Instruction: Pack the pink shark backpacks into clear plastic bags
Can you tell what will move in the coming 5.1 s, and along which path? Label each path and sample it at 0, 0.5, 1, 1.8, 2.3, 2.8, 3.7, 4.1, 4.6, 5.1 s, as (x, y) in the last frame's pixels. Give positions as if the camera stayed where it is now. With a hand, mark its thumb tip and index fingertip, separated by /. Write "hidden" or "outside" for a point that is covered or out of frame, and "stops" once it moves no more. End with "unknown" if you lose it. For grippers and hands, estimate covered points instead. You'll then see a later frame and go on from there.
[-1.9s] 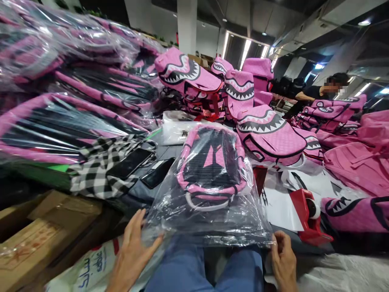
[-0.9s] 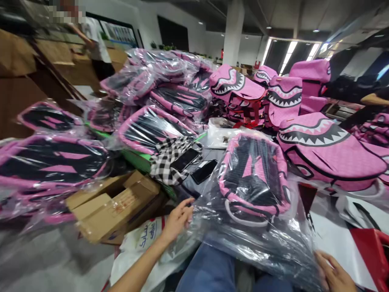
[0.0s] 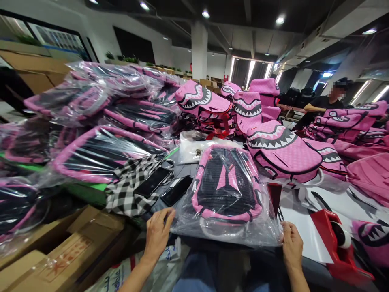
left hand: (176, 211)/(176, 216) (221, 229)/(216, 228) (222, 211)/(215, 219) (221, 217)/(215, 220) (220, 215)/(215, 215) (220, 214)/(215, 215) (205, 219)/(206, 214) (198, 217)/(192, 217) (199, 210)/(194, 212) (197, 205)/(194, 212)
right hand: (285, 220)/(281, 224) (292, 223)/(287, 226) (284, 216)/(281, 222) unknown

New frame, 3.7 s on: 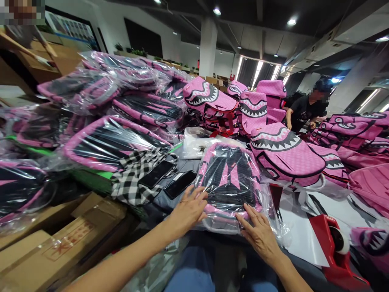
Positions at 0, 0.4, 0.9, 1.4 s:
left hand: (206, 214)/(207, 210) (200, 212)/(194, 212) (200, 205)/(195, 206) (199, 200)/(195, 207)
right hand: (244, 227)/(236, 214) (245, 224)/(237, 212) (326, 276)/(323, 277) (357, 264)/(355, 272)

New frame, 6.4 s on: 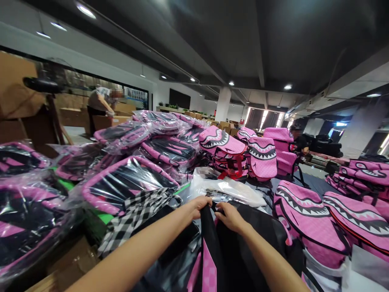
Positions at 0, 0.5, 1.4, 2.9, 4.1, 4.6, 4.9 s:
pink shark backpack: (246, 251) (239, 252) (255, 276) (249, 279) outside outside (249, 283)
right hand: (219, 213)/(217, 209) (212, 220)/(213, 228) outside (292, 211)/(294, 208) (274, 268)/(270, 255) (259, 228)/(263, 226) (266, 227)/(266, 223)

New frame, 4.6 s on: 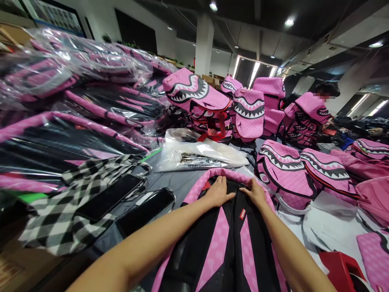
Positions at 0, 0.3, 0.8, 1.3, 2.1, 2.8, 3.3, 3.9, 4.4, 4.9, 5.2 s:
pink shark backpack: (226, 239) (228, 231) (227, 223) (220, 236) (222, 228) (214, 217) (219, 205) (213, 199) (203, 198) (213, 196) (217, 199)
pink shark backpack with red tag: hidden hidden hidden (263, 143) (263, 143) (263, 145) (255, 143) (243, 140) stops
left hand: (233, 193)/(228, 175) (229, 184)/(225, 171) (228, 181)/(225, 172) (217, 184)/(219, 168) (224, 231)/(227, 206) (206, 260)/(215, 228) (204, 232)/(210, 219) (225, 204)/(224, 185) stops
right hand: (240, 186)/(244, 184) (247, 185)/(248, 182) (247, 182)/(249, 175) (219, 210)/(219, 194) outside (258, 171)/(249, 168) unknown

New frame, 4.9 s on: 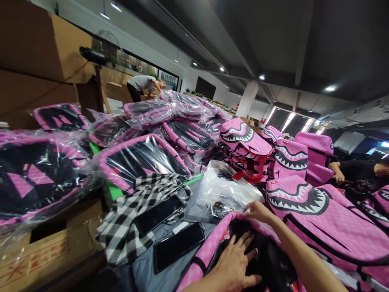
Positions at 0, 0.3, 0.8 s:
pink shark backpack: (246, 261) (249, 267) outside
clear plastic bag: (226, 197) (239, 194) (243, 268)
left hand: (265, 284)/(261, 250) (263, 280)/(260, 250) outside
right hand: (240, 214)/(244, 212) (264, 186)/(263, 192) outside

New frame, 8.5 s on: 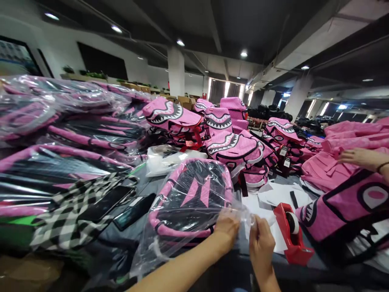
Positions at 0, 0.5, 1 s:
pink shark backpack: (193, 199) (194, 198) (201, 194)
clear plastic bag: (193, 213) (189, 220) (197, 218)
left hand: (235, 221)/(242, 214) (232, 226)/(234, 217) (205, 238)/(219, 227)
right hand: (252, 223)/(248, 218) (244, 254)/(242, 250) (250, 257)/(252, 260)

